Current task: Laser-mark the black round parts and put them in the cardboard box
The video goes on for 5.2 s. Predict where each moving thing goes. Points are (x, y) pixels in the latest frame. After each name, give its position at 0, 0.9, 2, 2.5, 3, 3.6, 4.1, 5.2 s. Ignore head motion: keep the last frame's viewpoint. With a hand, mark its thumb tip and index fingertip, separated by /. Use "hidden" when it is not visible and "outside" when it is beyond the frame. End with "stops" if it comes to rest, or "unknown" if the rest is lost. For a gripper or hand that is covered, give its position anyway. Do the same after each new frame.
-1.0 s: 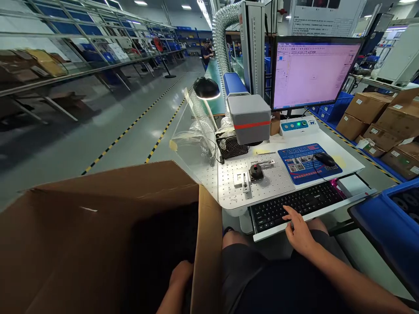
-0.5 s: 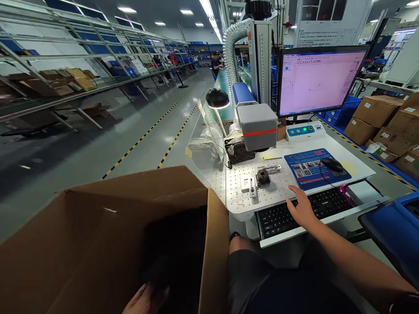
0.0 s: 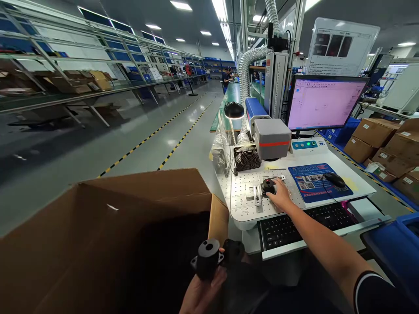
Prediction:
black round plastic part: (268, 186) (395, 216) hidden hidden hidden hidden hidden hidden
black round plastic part: (208, 259) hidden hidden (219, 270) (233, 264) (264, 185) stops
black round plastic part: (233, 252) hidden hidden (242, 271) (238, 265) (234, 258) (231, 258) (234, 259)
right hand: (268, 192)/(272, 181) (398, 215)/(395, 211) outside (300, 248)/(291, 229) (242, 274)/(221, 253) (259, 183)/(267, 184) (269, 193)/(269, 186) (270, 192)/(270, 184)

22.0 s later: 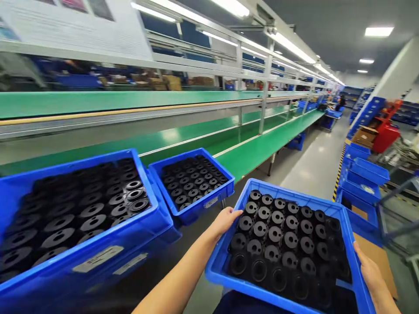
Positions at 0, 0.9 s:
blue plastic tray of black parts: (288, 249) (217, 161)
left hand: (244, 210)/(238, 215) (178, 176)/(179, 185)
right hand: (352, 242)/(347, 250) (228, 137)/(231, 144)

